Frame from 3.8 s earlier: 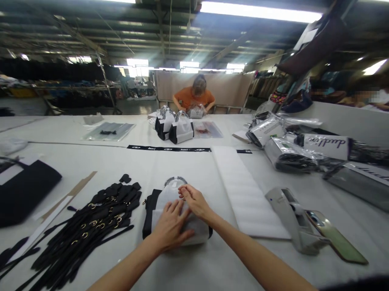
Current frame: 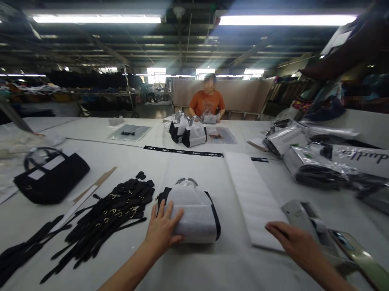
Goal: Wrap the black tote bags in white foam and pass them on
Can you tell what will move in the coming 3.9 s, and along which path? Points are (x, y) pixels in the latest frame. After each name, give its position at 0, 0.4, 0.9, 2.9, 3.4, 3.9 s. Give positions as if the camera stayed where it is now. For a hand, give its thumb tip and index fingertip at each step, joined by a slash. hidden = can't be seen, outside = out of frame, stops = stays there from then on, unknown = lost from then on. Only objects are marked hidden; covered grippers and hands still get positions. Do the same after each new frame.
black tote bag in white foam: (191, 214) (190, 210) (184, 207) hidden (183, 205) (185, 209)
left hand: (183, 237)/(183, 209) (180, 237)/(183, 206) (172, 213)/(177, 203) unknown

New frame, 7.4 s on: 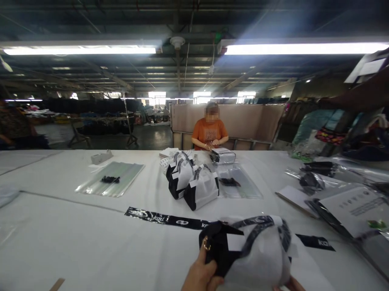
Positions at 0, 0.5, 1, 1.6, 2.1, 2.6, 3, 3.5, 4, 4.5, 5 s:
black tote bag in white foam: (248, 253) (217, 209) (210, 204) stops
black tote bag in white foam: (179, 176) (179, 176) (182, 177) (160, 178) outside outside outside outside outside outside outside
left hand: (217, 266)/(220, 262) (203, 228)/(200, 228) (185, 164)/(181, 162) (150, 156)/(148, 160) (166, 264)/(156, 284) outside outside outside unknown

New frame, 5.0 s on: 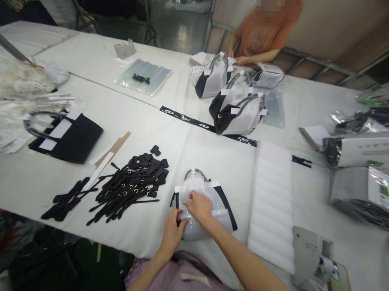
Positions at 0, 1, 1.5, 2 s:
black tote bag in white foam: (202, 209) (206, 217) (207, 208) (196, 186)
left hand: (185, 218)/(183, 212) (191, 218)/(187, 204) (187, 204)/(185, 195) (184, 195)/(176, 185)
right hand: (186, 201)/(190, 198) (238, 200)/(234, 192) (233, 217)/(233, 203) (219, 198)/(219, 186)

